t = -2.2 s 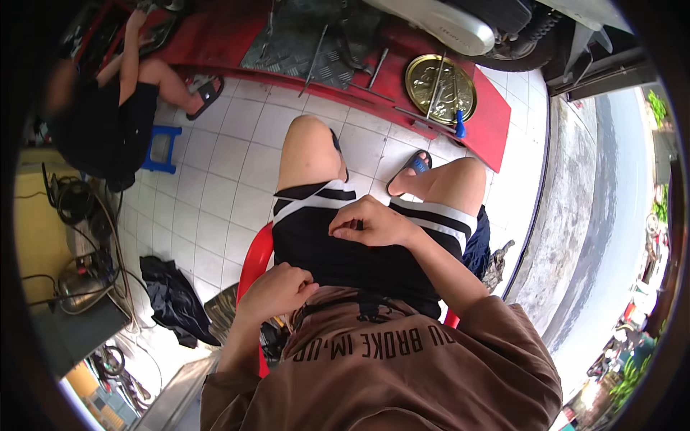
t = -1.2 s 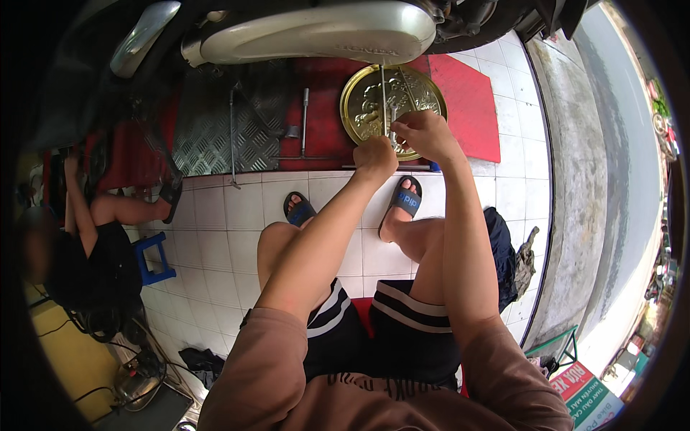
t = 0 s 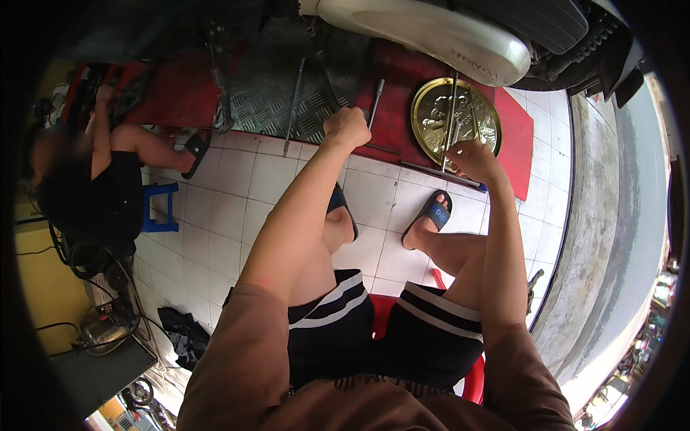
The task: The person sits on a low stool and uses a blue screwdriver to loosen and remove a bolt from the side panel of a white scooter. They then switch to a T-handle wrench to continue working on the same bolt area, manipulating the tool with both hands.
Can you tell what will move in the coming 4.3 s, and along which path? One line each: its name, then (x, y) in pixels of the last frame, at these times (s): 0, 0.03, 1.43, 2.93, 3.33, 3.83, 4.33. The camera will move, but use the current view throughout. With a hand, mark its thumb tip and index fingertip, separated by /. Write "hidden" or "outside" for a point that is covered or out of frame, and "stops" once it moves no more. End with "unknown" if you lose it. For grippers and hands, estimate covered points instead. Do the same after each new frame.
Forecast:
blue-handled screwdriver: (475, 129) (475, 129) (475, 129) (475, 129) (487, 155) (512, 222) (461, 184)
short T-handle socket wrench: (374, 109) (374, 109) (376, 107) (304, 97) (309, 111) stops
left hand: (366, 132)/(356, 127) (365, 133)/(356, 127) (379, 142)/(371, 135) (308, 125)/(302, 120) (417, 172)/(414, 153) (478, 185)/(479, 176) (459, 136)/(476, 136)
right hand: (447, 152)/(447, 157) (447, 153)/(448, 158) (469, 146)/(468, 150) (483, 167)/(485, 170) (480, 167)/(486, 172) (526, 246)/(504, 241) (466, 217)/(472, 197)

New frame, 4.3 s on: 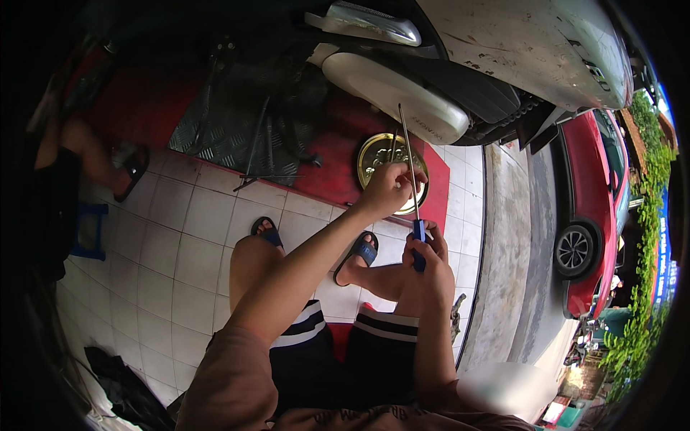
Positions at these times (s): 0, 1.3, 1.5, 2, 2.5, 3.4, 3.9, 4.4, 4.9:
blue-handled screwdriver: (417, 217) (424, 195) (415, 198) (411, 193) (417, 192) (491, 179) (410, 172) (384, 172) (379, 164)
left hand: (410, 182)/(423, 182) (366, 217)/(367, 215) (358, 219)/(355, 216) (361, 223)/(356, 220) (366, 221)/(360, 217) (428, 248)/(410, 243) (438, 241)/(409, 244) (435, 230)/(411, 227) (427, 220)/(403, 223)
right hand: (418, 242)/(420, 227) (422, 202)/(425, 205) (408, 207)/(414, 206) (403, 203)/(411, 204) (410, 200)/(413, 204) (435, 212)/(424, 207) (440, 197)/(414, 192) (445, 179)/(417, 175) (440, 168)/(410, 162)

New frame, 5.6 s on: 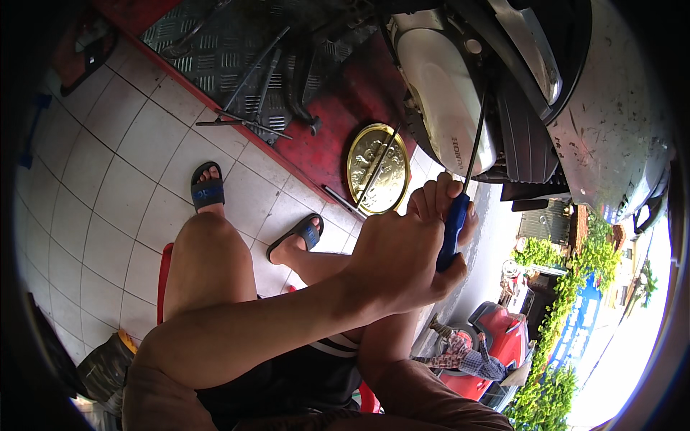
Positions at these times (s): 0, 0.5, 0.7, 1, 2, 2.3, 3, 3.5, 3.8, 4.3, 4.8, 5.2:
blue-handled screwdriver: (463, 195) (463, 195) (462, 194) (464, 196) (464, 195) (466, 195) (457, 189) (471, 190) (472, 184) (455, 180) (452, 177) (411, 150)
left hand: (456, 260)/(424, 252) (455, 261)/(424, 251) (455, 261)/(423, 252) (455, 261)/(422, 252) (453, 259)/(426, 250) (456, 261)/(427, 252) (461, 257)/(434, 245) (470, 258)/(453, 257) (468, 235)/(464, 251) (445, 242)/(410, 262) (428, 236)/(403, 239) (347, 195)/(362, 224)

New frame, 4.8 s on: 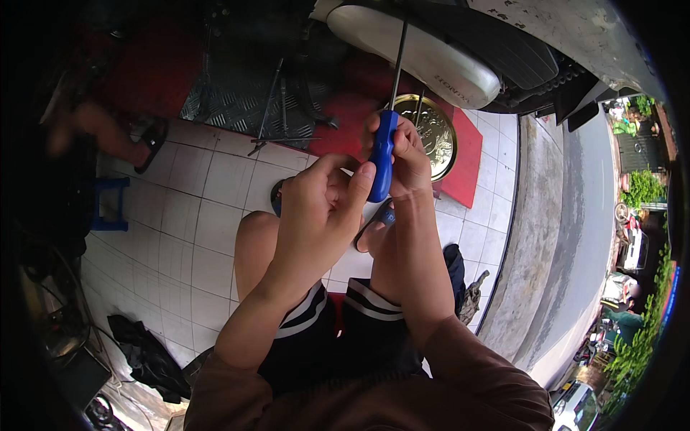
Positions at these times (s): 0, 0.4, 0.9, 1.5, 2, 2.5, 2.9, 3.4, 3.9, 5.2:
blue-handled screwdriver: (389, 112) (345, 109) (375, 110) (373, 105) (361, 108) (364, 107) (361, 106) (370, 107) (362, 108) (364, 113)
left hand: (375, 172)/(368, 183) (301, 163)/(332, 181) (354, 168)/(354, 179) (329, 149)/(358, 171) (343, 174)/(330, 151) (335, 169)/(330, 173) (347, 186)/(322, 161) (317, 158)/(347, 186) (344, 181)/(329, 170) (327, 176)/(337, 189)
right hand: (401, 134)/(370, 126) (344, 131)/(320, 122) (377, 130)/(350, 130) (372, 126)/(342, 117) (363, 125)/(338, 112) (376, 130)/(341, 110) (360, 125)/(338, 115) (376, 139)/(338, 113) (364, 132)/(335, 118) (374, 130)/(347, 117)

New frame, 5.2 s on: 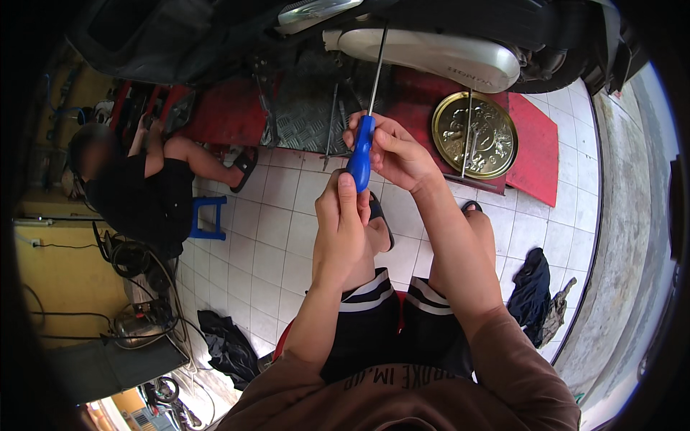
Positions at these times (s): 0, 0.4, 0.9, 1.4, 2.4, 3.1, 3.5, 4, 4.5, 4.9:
blue-handled screwdriver: (368, 117) (371, 117) (368, 114) (370, 114) (371, 117) (374, 118) (379, 121) (387, 118) (401, 117) (410, 194)
small dark bolt: hidden hidden hidden hidden hidden hidden hidden hidden (407, 24) (430, 68)
left hand: (342, 172)/(364, 184) (352, 173)/(352, 156) (366, 179)/(356, 161) (370, 179)/(338, 151) (372, 156)/(355, 139) (366, 175)/(359, 148) (396, 190)/(372, 147) (378, 170)/(383, 168) (384, 172)/(383, 176) (408, 226)/(400, 232)
right hand: (374, 130)/(355, 123) (375, 133)/(352, 125) (378, 136)/(351, 123) (377, 134)/(354, 122) (382, 123)/(363, 113) (379, 123)/(385, 131) (394, 119)/(378, 112) (406, 82)/(403, 64) (407, 22)/(406, 19) (432, 78)/(433, 73)

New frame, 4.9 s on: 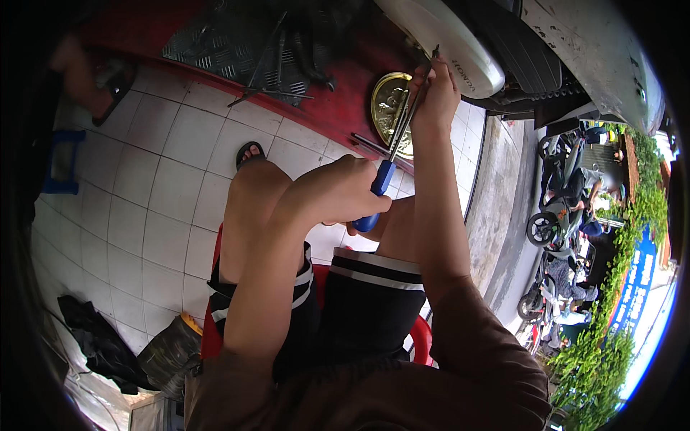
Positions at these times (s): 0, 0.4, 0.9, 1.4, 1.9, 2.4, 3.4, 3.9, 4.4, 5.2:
blue-handled screwdriver: (389, 162) (398, 170) (395, 188) (419, 169) (473, 140) (475, 134) (471, 125) (474, 123) (469, 124) (475, 125)
left hand: (383, 197)/(364, 202) (401, 202)/(390, 206) (396, 216)/(380, 220) (423, 199)/(401, 205) (452, 203)/(446, 165) (454, 196)/(447, 162) (448, 185)/(444, 150) (461, 178)/(436, 197) (447, 160)/(435, 188) (457, 169)/(443, 182)
right hand: (435, 60)/(433, 55) (396, 115)/(391, 113) (397, 113)/(387, 111) (443, 103)/(427, 97) (496, 90)/(483, 72) (495, 82)/(485, 62) (487, 102)/(473, 115) (475, 111)/(464, 134) (476, 153)/(446, 131) (474, 133)/(456, 120)

